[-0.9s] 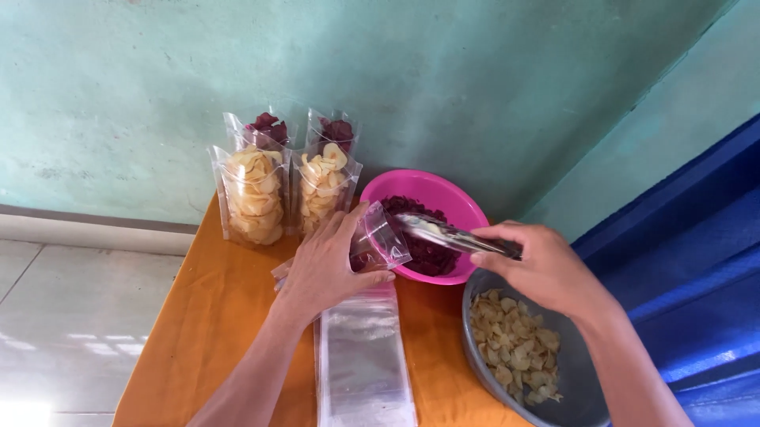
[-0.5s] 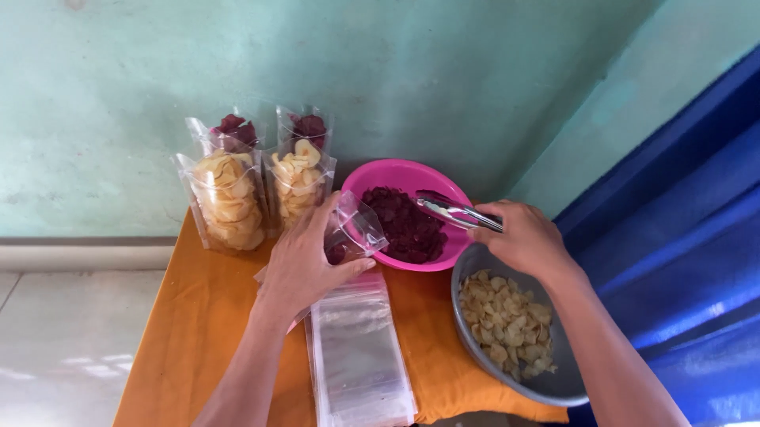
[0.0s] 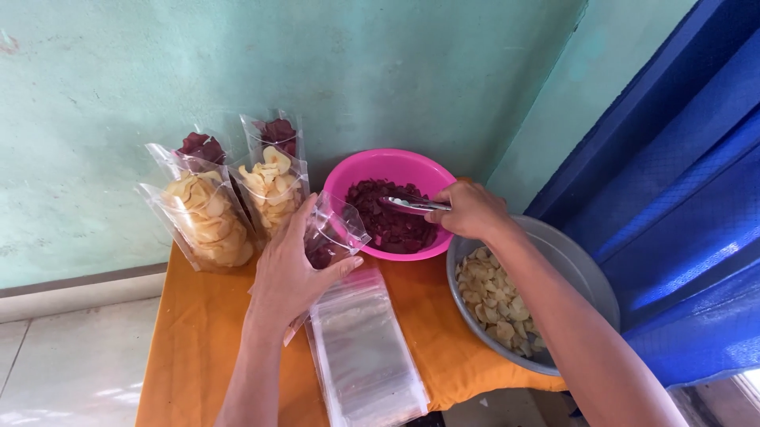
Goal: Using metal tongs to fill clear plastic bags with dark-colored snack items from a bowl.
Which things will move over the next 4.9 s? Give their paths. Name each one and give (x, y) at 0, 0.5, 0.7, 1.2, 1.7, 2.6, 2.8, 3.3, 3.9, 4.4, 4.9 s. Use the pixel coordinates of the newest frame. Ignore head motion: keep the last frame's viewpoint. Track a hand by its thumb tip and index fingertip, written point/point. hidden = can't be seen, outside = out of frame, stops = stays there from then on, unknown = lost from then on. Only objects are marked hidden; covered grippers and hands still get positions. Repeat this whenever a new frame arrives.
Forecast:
metal tongs: (422, 206) (420, 204) (415, 203) (414, 196) (417, 206) (422, 229) (413, 226) (436, 192) (423, 221) (440, 207) (423, 226)
clear plastic bag partly filled with dark chips: (330, 237) (329, 237) (322, 234) (316, 230) (321, 229) (331, 228) stops
left hand: (366, 263)/(317, 192) (364, 262)/(315, 192) (356, 255)/(307, 190) (349, 249)/(299, 186) (355, 251)/(300, 190) (362, 251)/(311, 192) (361, 249)/(310, 190) (362, 250)/(311, 192) (359, 250)/(310, 192) (365, 256)/(309, 185) (366, 255)/(311, 184)
right hand: (427, 218)/(428, 208) (428, 215)/(428, 208) (423, 220)/(428, 204) (423, 213)/(432, 186) (420, 221)/(426, 202) (445, 171)/(429, 170) (406, 234)/(415, 199) (456, 211)/(452, 185) (439, 242)/(439, 218) (453, 225)/(453, 209) (431, 244)/(437, 215)

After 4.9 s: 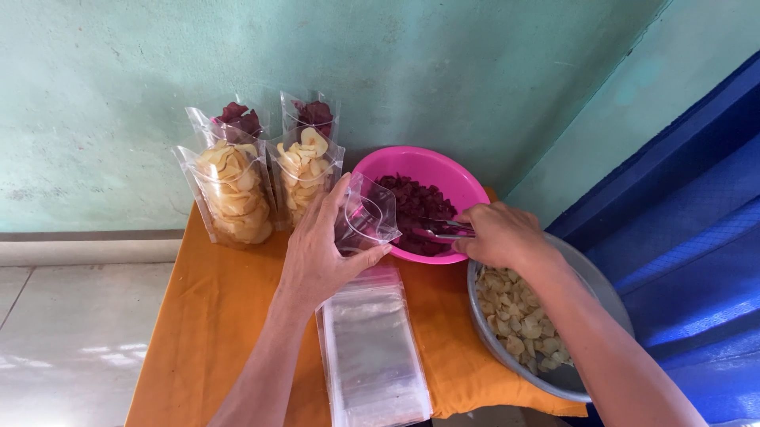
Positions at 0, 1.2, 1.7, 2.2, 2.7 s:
metal tongs: (446, 229) (471, 206) (422, 220) (437, 210) (450, 194)
clear plastic bag partly filled with dark chips: (363, 219) (341, 213) (337, 208) (341, 208) (348, 209)
left hand: (391, 250)/(346, 171) (378, 236)/(324, 174) (376, 228)/(312, 166) (374, 228)/(314, 164) (376, 229)/(324, 168)
right hand: (453, 248)/(461, 221) (472, 227)/(485, 205) (431, 242)/(433, 215) (448, 229)/(446, 212) (479, 228)/(462, 202)

